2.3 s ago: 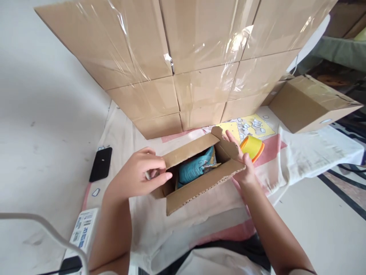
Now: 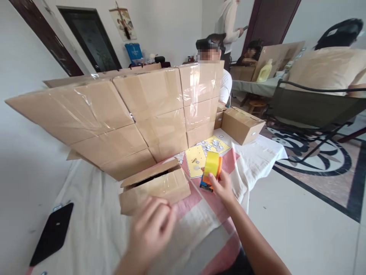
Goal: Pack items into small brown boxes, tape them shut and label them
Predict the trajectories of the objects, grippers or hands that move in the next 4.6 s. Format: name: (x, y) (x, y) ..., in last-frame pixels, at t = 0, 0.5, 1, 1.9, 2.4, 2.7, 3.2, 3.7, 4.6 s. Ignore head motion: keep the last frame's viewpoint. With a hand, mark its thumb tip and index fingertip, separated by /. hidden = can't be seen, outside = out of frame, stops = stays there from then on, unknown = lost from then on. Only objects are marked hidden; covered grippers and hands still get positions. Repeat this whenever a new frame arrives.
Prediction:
small brown cardboard box: (154, 189) (154, 189) (154, 189) (154, 189) (159, 184) (159, 181) (156, 192) (156, 191) (158, 187)
orange and blue tape dispenser with yellow roll: (212, 170) (224, 177) (217, 176) (210, 174) stops
left hand: (173, 206)/(174, 203) (211, 215)/(215, 227) (147, 220)/(151, 221) (150, 206)/(140, 197) (164, 194)/(157, 177) (166, 192)/(168, 179) (174, 197)/(169, 176) (174, 198)/(169, 178) (170, 186)/(167, 197)
right hand: (208, 173)/(209, 175) (235, 179)/(223, 190) unknown

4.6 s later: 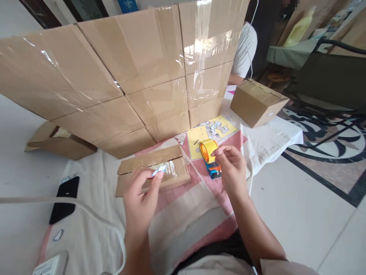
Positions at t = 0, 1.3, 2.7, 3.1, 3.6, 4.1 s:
small white and blue label: (158, 171) (125, 176) (121, 176) (121, 175) (132, 189) (154, 173)
small white and blue label: (214, 154) (189, 169) (190, 172) (189, 166) stops
left hand: (165, 171)/(163, 182) (132, 174)/(130, 180) (129, 174)/(126, 175) (128, 174)/(125, 173) (136, 185)/(140, 187) (160, 177)/(160, 180)
right hand: (210, 153)/(210, 155) (182, 168)/(188, 172) (188, 171)/(189, 172) (194, 164)/(195, 168) (195, 178)/(190, 171) (215, 145)/(211, 148)

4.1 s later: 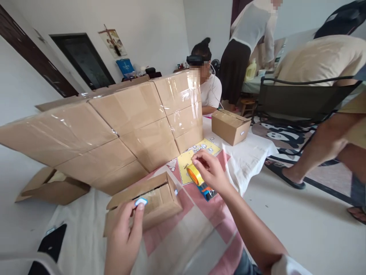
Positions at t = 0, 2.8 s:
left hand: (146, 205)/(147, 209) outside
right hand: (187, 168)/(187, 171) (131, 178)/(133, 167)

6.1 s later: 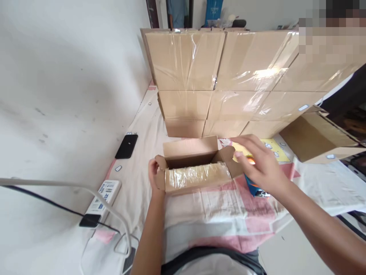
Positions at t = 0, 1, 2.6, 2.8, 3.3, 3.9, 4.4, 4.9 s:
small brown cardboard box: (196, 167) (195, 174) hidden (193, 170) stops
orange and blue tape dispenser with yellow roll: (256, 180) (256, 180) (256, 180) (256, 180) (256, 180) (254, 168) (252, 179) (259, 194)
small white and blue label: (303, 108) (303, 108) hidden (310, 108) (310, 141) hidden hidden hidden
left hand: (163, 166)/(163, 159) (181, 194)/(157, 173) unknown

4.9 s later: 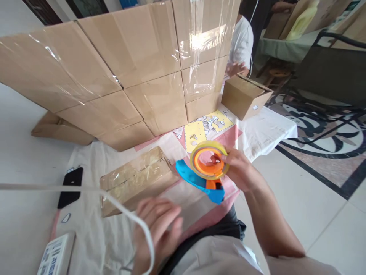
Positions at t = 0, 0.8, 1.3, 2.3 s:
orange and blue tape dispenser with yellow roll: (205, 168) (201, 158) (205, 173) (217, 149)
right hand: (217, 153)/(214, 153) (208, 171)/(199, 154) (224, 153)/(210, 175) (218, 135)/(215, 137)

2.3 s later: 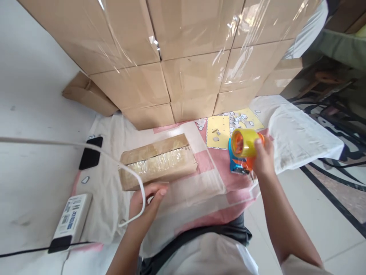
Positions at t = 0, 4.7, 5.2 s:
small brown cardboard box: hidden (88, 152) (154, 175)
orange and blue tape dispenser with yellow roll: (245, 150) (234, 144) (234, 144)
red snack bag: hidden (238, 150) (157, 164)
left hand: (164, 187)/(166, 190) (45, 174)/(51, 177) (116, 148)/(127, 148)
right hand: (257, 136)/(247, 137) (274, 146)/(281, 129) (183, 159)/(155, 147)

